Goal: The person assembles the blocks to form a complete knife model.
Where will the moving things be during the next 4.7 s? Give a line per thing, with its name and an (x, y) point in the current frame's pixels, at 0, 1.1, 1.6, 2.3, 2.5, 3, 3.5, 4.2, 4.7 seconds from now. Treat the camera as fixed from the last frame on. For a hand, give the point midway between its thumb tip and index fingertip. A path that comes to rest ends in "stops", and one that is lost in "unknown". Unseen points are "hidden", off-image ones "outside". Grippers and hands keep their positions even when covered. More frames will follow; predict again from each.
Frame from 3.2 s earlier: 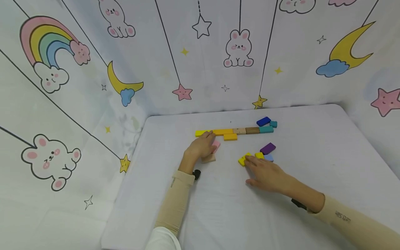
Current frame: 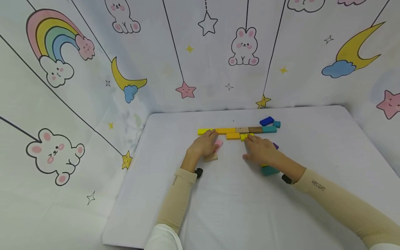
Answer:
pink rectangular block: (219, 145) (219, 145) (219, 145) (219, 145) (219, 145) (217, 146) (219, 147) (229, 149) (234, 149)
right hand: (246, 149) (245, 146) (244, 146) (228, 151) (224, 151) (222, 153) (224, 154) (233, 158) (238, 158)

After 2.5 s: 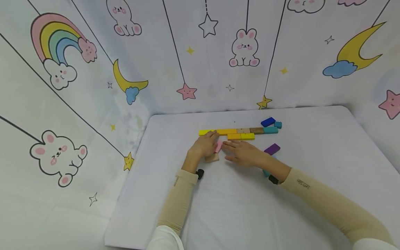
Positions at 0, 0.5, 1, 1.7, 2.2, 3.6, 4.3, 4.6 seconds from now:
pink rectangular block: (219, 147) (218, 147) (220, 148) (230, 150) (235, 150) (248, 147) (253, 147) (257, 146)
right hand: (226, 152) (224, 154) (225, 155) (234, 159) (240, 159) (252, 157) (257, 155) (260, 154)

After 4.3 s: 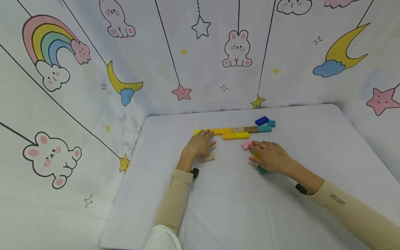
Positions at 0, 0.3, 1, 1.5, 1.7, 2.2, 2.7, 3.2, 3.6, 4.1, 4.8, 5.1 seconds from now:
pink rectangular block: (248, 145) (251, 144) (256, 140) (259, 138) (258, 137) (257, 135) stops
right hand: (252, 153) (255, 152) (258, 149) (260, 146) (260, 145) (258, 143) unknown

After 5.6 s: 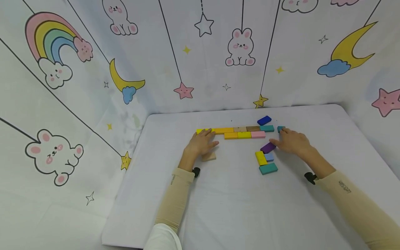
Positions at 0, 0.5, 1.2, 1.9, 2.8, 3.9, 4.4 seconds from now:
small teal cube block: (281, 129) (280, 132) (275, 134) (269, 133) stops
right hand: (278, 137) (277, 139) (272, 142) (268, 141) (267, 141) (270, 156) (267, 159)

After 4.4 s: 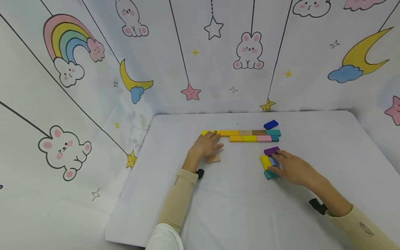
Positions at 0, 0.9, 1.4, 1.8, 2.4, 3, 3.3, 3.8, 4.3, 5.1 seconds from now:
purple rectangular block: (272, 151) (260, 150) (255, 151) (252, 150) (250, 149) (246, 147) (244, 147) (240, 146) (238, 146) (237, 144)
right hand: (272, 164) (259, 163) (255, 164) (252, 163) (249, 162) (245, 161) (243, 160) (240, 160) (237, 158) (236, 156)

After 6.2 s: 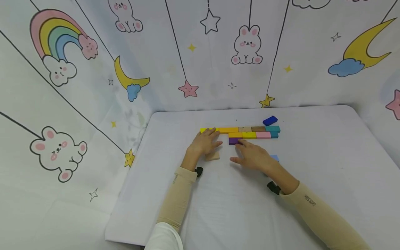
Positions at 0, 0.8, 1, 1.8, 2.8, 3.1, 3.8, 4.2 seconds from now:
yellow rectangular block: hidden hidden hidden hidden (263, 159) (262, 157) (257, 152) (254, 151)
right hand: (235, 153) (236, 154) (236, 154) (248, 156) (264, 169) (263, 166) (256, 163) (254, 160)

